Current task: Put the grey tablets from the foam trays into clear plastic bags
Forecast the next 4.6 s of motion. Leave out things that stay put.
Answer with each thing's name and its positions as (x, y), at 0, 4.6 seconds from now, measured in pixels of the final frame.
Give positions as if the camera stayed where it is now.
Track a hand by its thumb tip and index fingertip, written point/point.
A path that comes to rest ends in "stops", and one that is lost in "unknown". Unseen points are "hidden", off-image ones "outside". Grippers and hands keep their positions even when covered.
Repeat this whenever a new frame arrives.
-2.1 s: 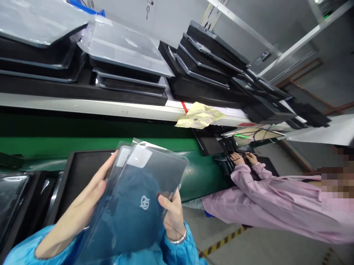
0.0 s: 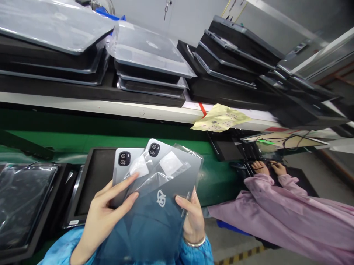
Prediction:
blue-grey tablet with logo in clear sleeve: (123, 202) (141, 192)
blue-grey tablet with logo in clear sleeve: (158, 202) (146, 204)
right hand: (175, 197)/(180, 179) (164, 201)/(179, 173)

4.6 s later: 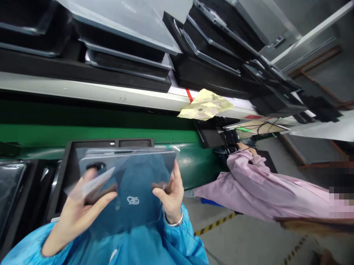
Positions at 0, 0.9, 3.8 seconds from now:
blue-grey tablet with logo in clear sleeve: (124, 184) (124, 191) (110, 217)
blue-grey tablet with logo in clear sleeve: (130, 195) (131, 198) (107, 239)
right hand: (149, 190)/(164, 162) (155, 181)/(169, 158) (165, 223)/(156, 230)

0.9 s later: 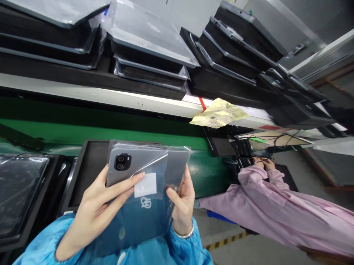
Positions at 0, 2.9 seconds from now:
blue-grey tablet with logo in clear sleeve: (138, 191) (123, 214)
blue-grey tablet with logo in clear sleeve: (144, 199) (121, 236)
left hand: (129, 188)/(142, 175) (84, 210)/(93, 199)
right hand: (166, 185)/(181, 163) (175, 228)/(166, 234)

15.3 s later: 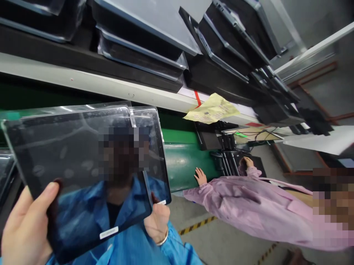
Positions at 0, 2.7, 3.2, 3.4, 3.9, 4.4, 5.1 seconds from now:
blue-grey tablet with logo in clear sleeve: (86, 180) (89, 168) (113, 170) (149, 173) (150, 178) stops
blue-grey tablet with logo in clear sleeve: hidden (134, 162) (153, 169) (175, 178) (179, 176) stops
black two-slot foam tray: hidden hidden (130, 172) (160, 179) (167, 177) stops
dark grey tablet in clear sleeve: hidden hidden (63, 186) (63, 186) (63, 186) (67, 183) (69, 192)
dark grey tablet in clear sleeve: hidden hidden hidden (118, 173) (118, 173) (118, 175) (123, 181)

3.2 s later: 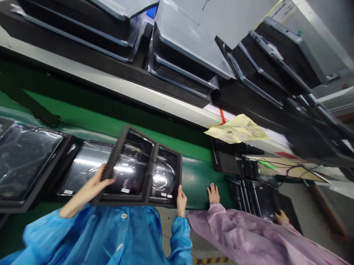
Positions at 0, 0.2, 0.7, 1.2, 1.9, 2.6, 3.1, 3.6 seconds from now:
blue-grey tablet with logo in clear sleeve: (130, 166) (162, 177) (168, 180) (168, 180) (168, 180) hidden hidden hidden
blue-grey tablet with logo in clear sleeve: (165, 175) (186, 189) (194, 187) stops
black two-slot foam tray: (148, 170) (175, 184) (182, 184) stops
dark grey tablet in clear sleeve: (86, 168) (86, 168) (86, 168) (90, 168) (95, 174) (110, 196) (128, 192) (130, 188)
dark grey tablet in clear sleeve: hidden (132, 170) (132, 170) (130, 172) (136, 178) hidden hidden (155, 206)
left hand: (114, 174)/(112, 165) (155, 182)/(154, 174) (144, 177)/(144, 171) (112, 172)/(110, 159) unknown

